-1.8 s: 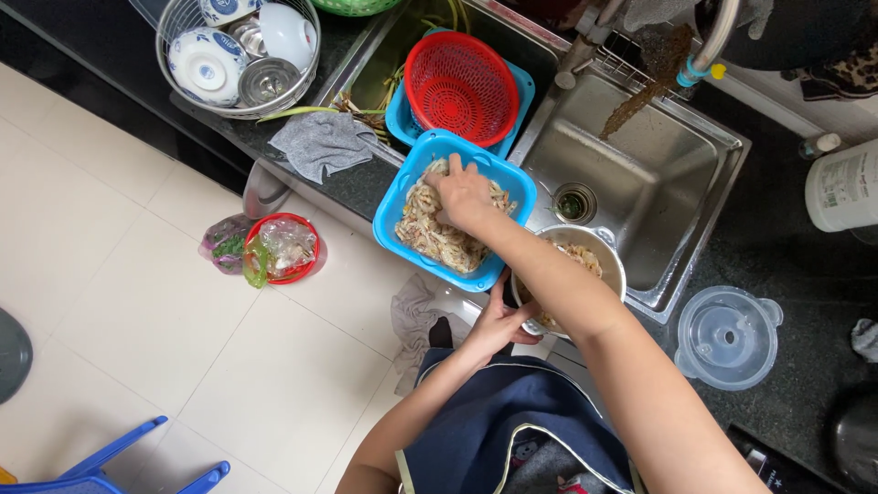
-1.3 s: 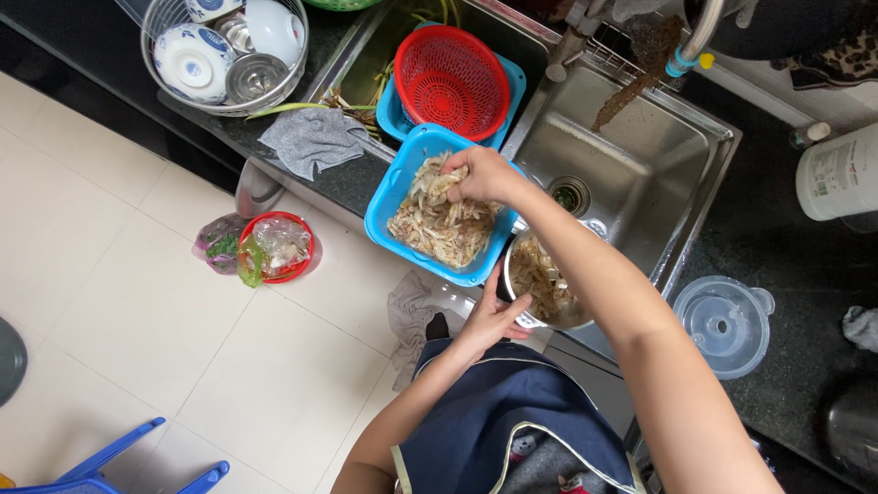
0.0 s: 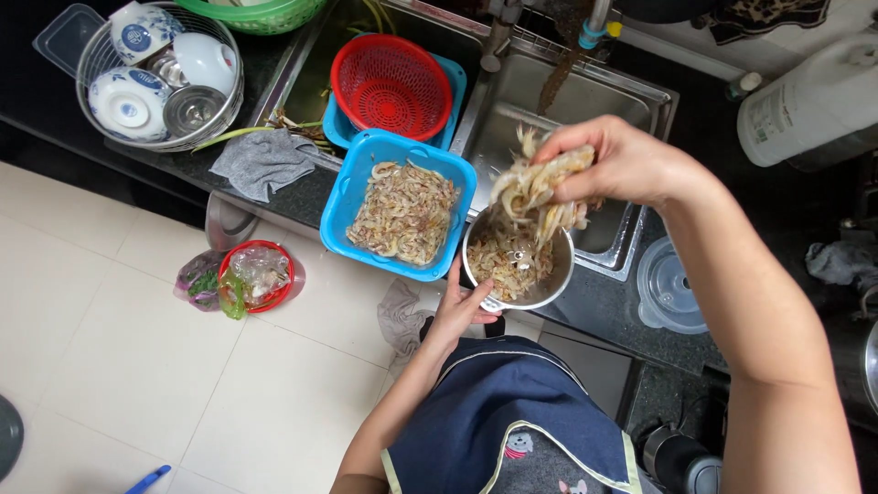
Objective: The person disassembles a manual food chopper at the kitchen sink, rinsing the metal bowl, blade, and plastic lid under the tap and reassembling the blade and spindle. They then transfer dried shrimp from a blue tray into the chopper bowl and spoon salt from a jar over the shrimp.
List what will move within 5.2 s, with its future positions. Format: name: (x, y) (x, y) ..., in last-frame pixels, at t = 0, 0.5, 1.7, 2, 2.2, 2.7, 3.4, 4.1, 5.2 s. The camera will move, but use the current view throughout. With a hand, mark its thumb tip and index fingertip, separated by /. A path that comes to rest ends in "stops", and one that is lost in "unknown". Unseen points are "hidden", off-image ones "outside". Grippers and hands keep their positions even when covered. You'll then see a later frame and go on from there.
handful of shrimp: (540, 189) (508, 240) hidden hidden hidden hidden hidden hidden hidden
left hand: (489, 283)/(461, 249) (489, 284)/(461, 249) (490, 287)/(456, 263) (456, 296)/(459, 300) (415, 250)/(410, 240) (421, 184)/(424, 190) (400, 151)/(407, 157) (384, 134)/(393, 143) (232, 249)/(234, 246)
right hand: (556, 196)/(534, 170) (522, 242)/(505, 228) (418, 216)/(409, 166) (437, 231)/(433, 223) (441, 219)/(431, 216) (424, 178)/(419, 160) (412, 202)/(410, 204) (409, 195)/(411, 200) (557, 223)/(554, 213)

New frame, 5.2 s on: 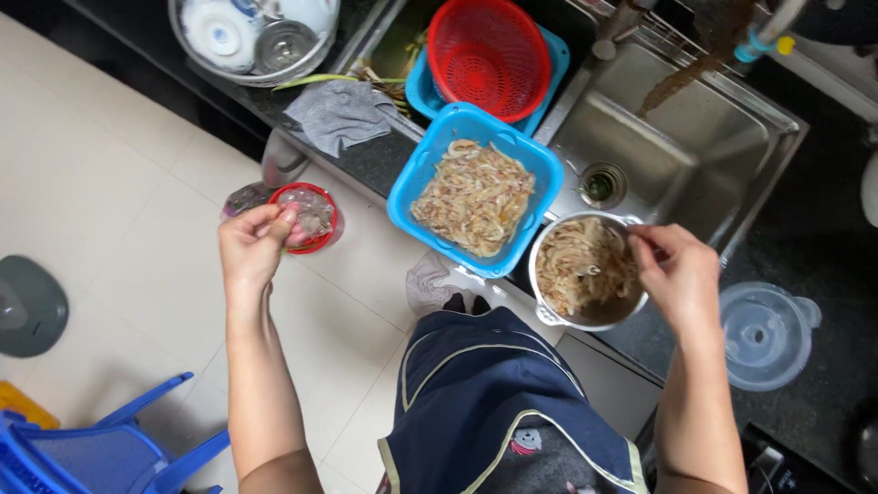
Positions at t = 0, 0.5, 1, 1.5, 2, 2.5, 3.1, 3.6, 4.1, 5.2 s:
small shrimp piece: hidden hidden hidden hidden (624, 275) hidden hidden hidden outside hidden
left hand: (291, 211)/(293, 208) (390, 233)/(390, 225) (475, 223)/(476, 214) (529, 234)/(532, 229) (617, 277)/(620, 273) (640, 315)/(642, 309) (641, 318)/(645, 313) (719, 364)/(724, 364) outside outside
right hand: (635, 235)/(633, 224) (594, 314)/(588, 296) (594, 289)/(594, 277) (604, 302)/(608, 292) (690, 338)/(691, 331) (636, 364)/(642, 355) (588, 348)/(604, 306) (641, 426)/(652, 420) outside outside

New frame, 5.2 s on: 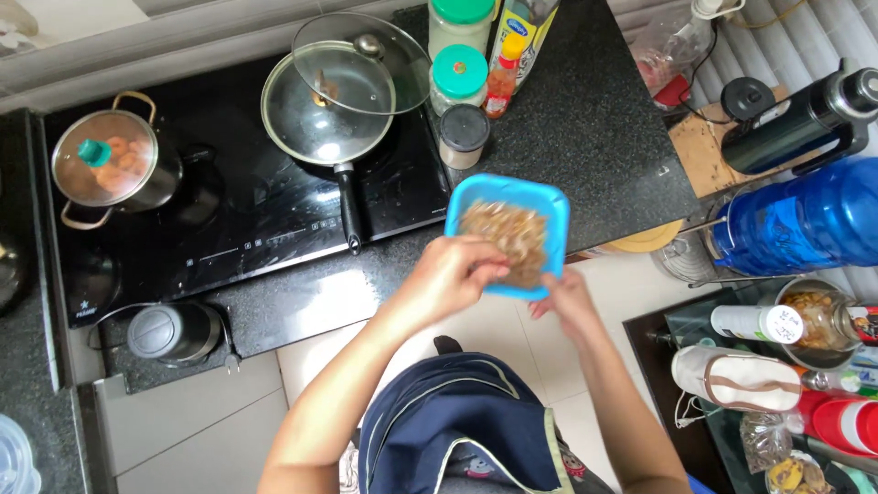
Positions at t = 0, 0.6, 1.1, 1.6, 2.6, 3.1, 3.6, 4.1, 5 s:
metal chopper bowl: outside outside outside outside outside outside outside outside (25, 450)
small blue basket of shrimp scraps: (506, 236) (486, 243) (527, 219) hidden hidden hidden hidden hidden hidden
left hand: (498, 268)/(501, 262) (430, 265)/(428, 244) (251, 467)/(237, 454) outside outside outside outside outside outside
right hand: (545, 272)/(535, 277) (528, 277)/(522, 272) (536, 232)/(518, 248) outside outside outside outside outside outside

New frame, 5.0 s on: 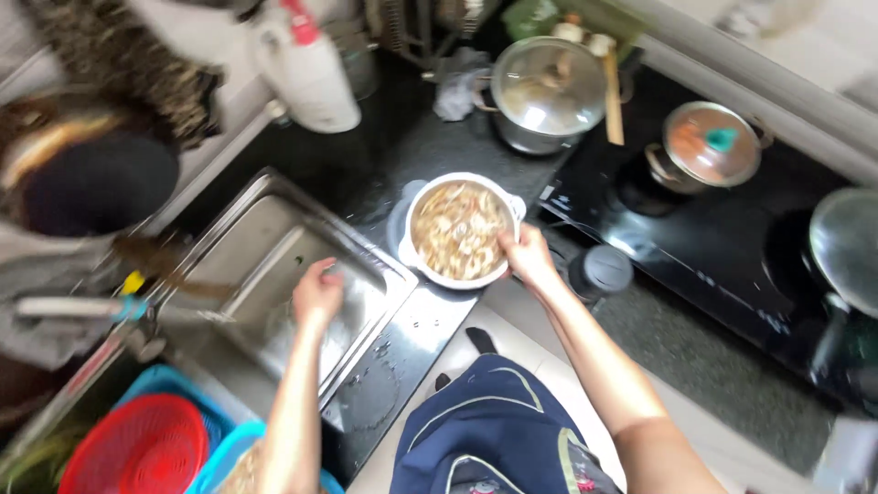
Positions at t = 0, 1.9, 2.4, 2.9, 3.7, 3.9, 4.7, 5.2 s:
metal chopper bowl: (462, 231) (464, 199) stops
clear salt jar: hidden outside outside outside (444, 412) (440, 406) (402, 379) (408, 377)
green jar lid: hidden outside outside outside (477, 408) (483, 405) (447, 312) (448, 308)
right hand: (498, 233)/(494, 237) outside outside outside (525, 456)/(443, 475) (522, 444)/(456, 488) (448, 339)/(428, 322) (442, 365)/(435, 361)

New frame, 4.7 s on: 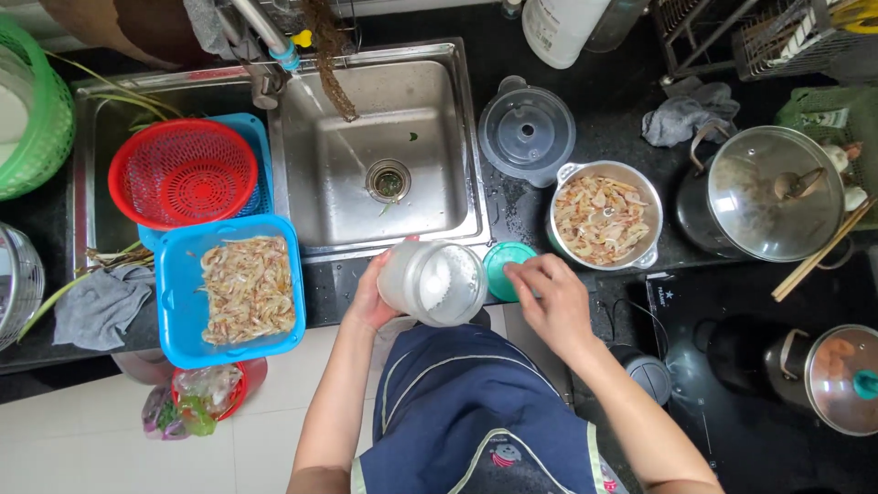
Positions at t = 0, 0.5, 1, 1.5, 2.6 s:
clear salt jar: (431, 281) (436, 284) (445, 289) (453, 280) (492, 232)
small white plastic spoon: hidden hidden (465, 307) hidden (587, 223)
left hand: (386, 250)/(416, 239) (402, 248)/(427, 243) (410, 252)/(433, 241) (419, 247)/(438, 236) (448, 206)/(462, 200)
right hand: (502, 291)/(503, 263) (480, 304)/(478, 295) (461, 314)/(460, 307) (488, 291)/(485, 285) (621, 239)/(614, 234)

